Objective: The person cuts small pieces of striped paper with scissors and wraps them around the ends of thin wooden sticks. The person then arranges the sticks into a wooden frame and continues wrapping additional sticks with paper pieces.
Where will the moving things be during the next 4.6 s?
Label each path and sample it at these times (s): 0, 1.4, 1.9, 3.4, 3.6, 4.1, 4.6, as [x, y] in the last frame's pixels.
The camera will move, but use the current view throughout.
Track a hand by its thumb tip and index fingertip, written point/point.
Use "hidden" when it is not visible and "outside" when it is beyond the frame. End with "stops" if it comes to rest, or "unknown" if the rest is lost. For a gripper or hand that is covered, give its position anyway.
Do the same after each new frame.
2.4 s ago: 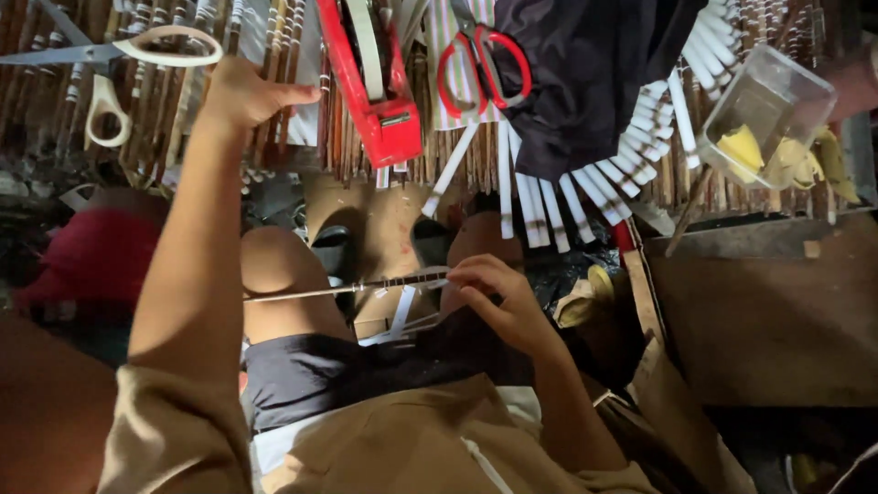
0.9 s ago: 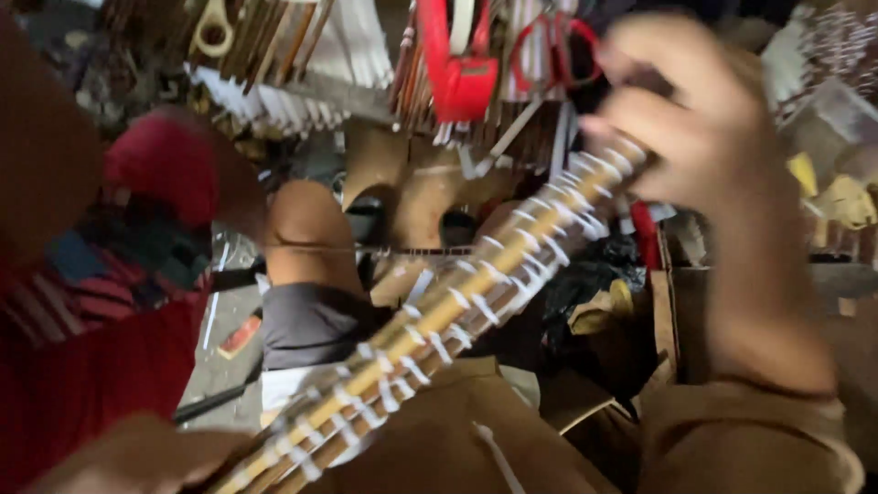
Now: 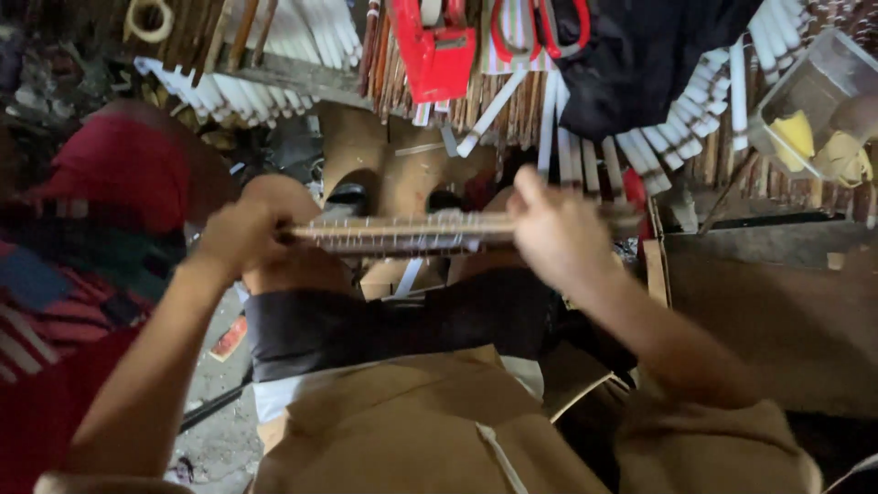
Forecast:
bundle of wooden sticks with white ties: [425, 233] [389, 234] [381, 228] [363, 217] stops
left hand: [287, 251]/[284, 231] [324, 267]/[310, 251] [313, 231]/[310, 225] [287, 221]/[308, 185] [307, 228]/[331, 197] [314, 227]/[334, 200] [299, 225]/[335, 221]
right hand: [508, 210]/[515, 200] [472, 241]/[475, 210] [470, 208]/[475, 212] [362, 279]/[379, 189] [349, 269]/[370, 179] [345, 260]/[354, 174] [346, 237]/[354, 230]

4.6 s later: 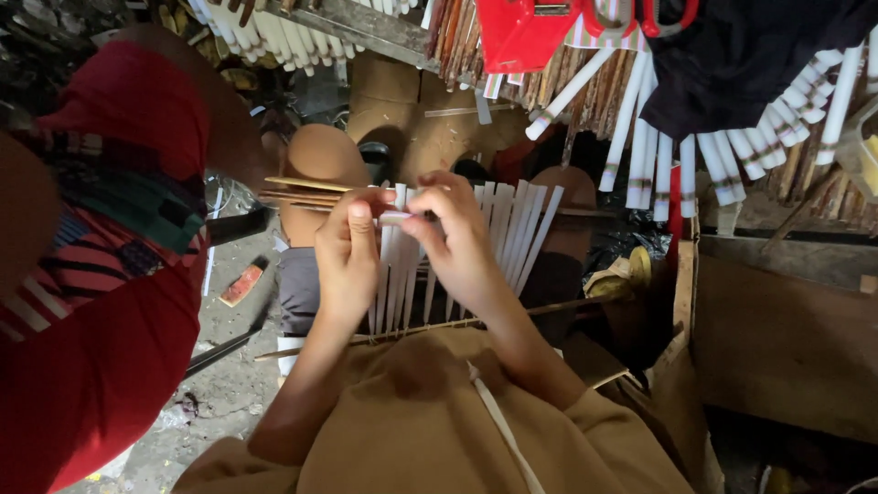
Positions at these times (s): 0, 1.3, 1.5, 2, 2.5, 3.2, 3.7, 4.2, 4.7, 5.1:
left hand: [353, 199]/[389, 197] [380, 240]/[366, 213] [365, 231]/[366, 219] [344, 235]/[368, 233] [423, 269]/[402, 229] [337, 219]/[355, 214] [322, 184]/[341, 153] [328, 196]/[369, 184] [402, 236]/[389, 204] [400, 231]/[404, 214]
right hand: [401, 217]/[409, 210] [365, 217]/[363, 211] [366, 221]/[367, 197] [561, 11]/outside [536, 34]/[544, 65] [553, 17]/outside [383, 245]/[386, 266] [379, 217]/[394, 218] [421, 198]/[432, 199] [401, 210]/[414, 203]

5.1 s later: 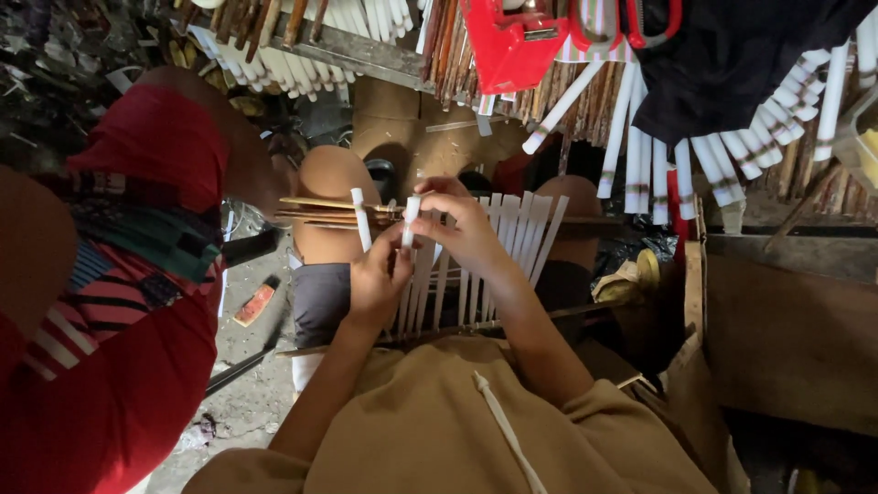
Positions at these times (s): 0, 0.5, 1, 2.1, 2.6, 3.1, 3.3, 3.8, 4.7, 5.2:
left hand: [406, 243]/[409, 227] [401, 260]/[392, 240] [381, 254]/[391, 226] [419, 252]/[402, 224] [409, 241]/[399, 217] [404, 273]/[390, 241] [399, 256]/[399, 241] [347, 240]/[349, 239] [349, 240]/[355, 241] [342, 198]/[344, 190]
right hand: [407, 223]/[419, 216] [388, 237]/[407, 238] [336, 282]/[360, 156] [460, 189]/[452, 192] [405, 218]/[407, 198] [388, 238]/[390, 235] [392, 250]/[395, 231] [577, 28]/outside outside [434, 193]/[429, 220]

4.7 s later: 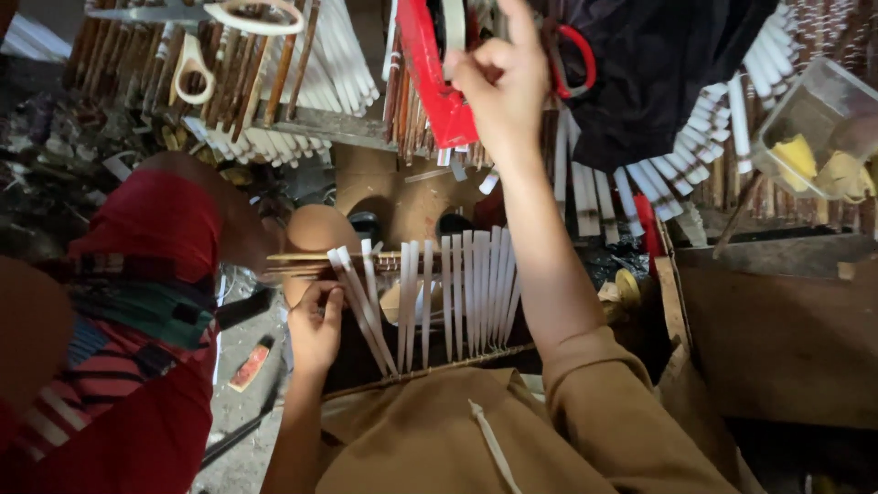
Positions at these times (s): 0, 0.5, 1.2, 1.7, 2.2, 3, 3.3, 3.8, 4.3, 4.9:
left hand: [336, 289]/[342, 290] [325, 250]/[325, 243] [329, 265]/[344, 240] [409, 279]/[394, 255] [406, 277]/[404, 266] [402, 307]/[414, 282] [316, 263]/[319, 239] [324, 271]/[339, 245] [412, 287]/[402, 243] [408, 277]/[398, 259]
right hand: [453, 54]/[471, 58] [401, 236]/[400, 260] [370, 270]/[376, 266] [430, 249]/[442, 255] [403, 262]/[418, 251] [369, 332]/[363, 230] [352, 298]/[342, 227] [367, 284]/[369, 259] [447, 250]/[446, 243] [417, 258]/[414, 243]

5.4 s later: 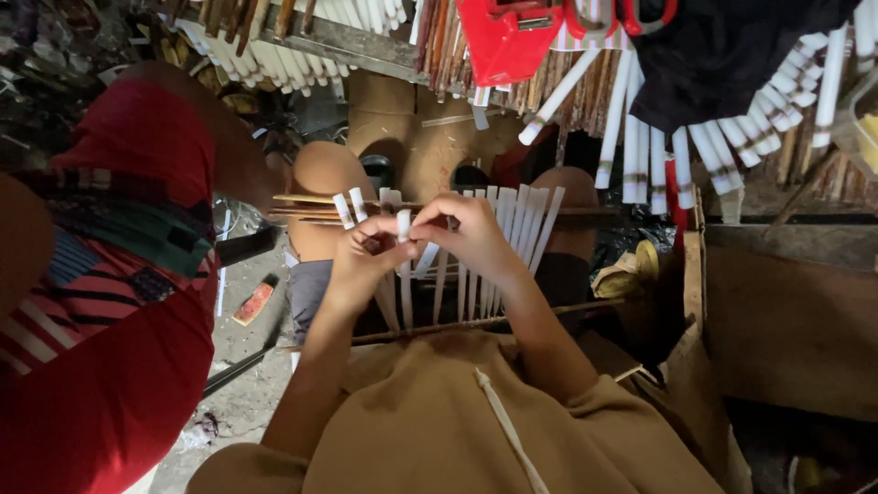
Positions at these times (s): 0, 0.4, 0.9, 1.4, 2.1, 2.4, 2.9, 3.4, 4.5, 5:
left hand: [428, 249]/[416, 229] [420, 259]/[428, 241] [386, 236]/[386, 259] [384, 236]/[389, 261] [382, 240]/[361, 233] [347, 211]/[358, 178] [360, 207]/[381, 179] [437, 244]/[445, 196] [425, 252]/[411, 229] [425, 249]/[425, 237]
right hand: [405, 234]/[411, 227] [407, 260]/[410, 206] [529, 3]/[522, 8] [550, 46]/[561, 79] [499, 116]/[530, 58] [393, 259]/[403, 277] [411, 225]/[417, 220] [487, 207]/[496, 213] [423, 252]/[425, 216] [410, 247]/[430, 235]

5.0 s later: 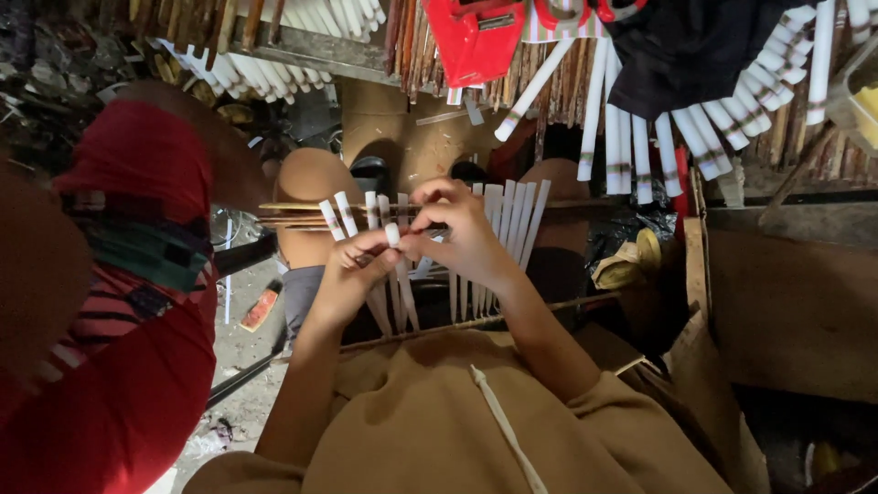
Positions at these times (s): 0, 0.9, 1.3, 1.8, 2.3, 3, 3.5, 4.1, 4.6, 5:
left hand: [407, 249]/[407, 237] [310, 212]/[353, 199] [453, 255]/[447, 216] [448, 229]/[444, 201] [454, 247]/[441, 223] [418, 245]/[429, 242] [365, 239]/[374, 258] [358, 235]/[369, 253] [336, 215]/[329, 196] [309, 225]/[342, 199]
right hand: [393, 248]/[412, 235] [352, 247]/[345, 180] [485, 191]/[481, 188] [464, 205]/[468, 193] [437, 231]/[442, 227] [420, 204]/[438, 123] outside/[510, 24] outside [496, 44]/outside [364, 259]/[370, 275]

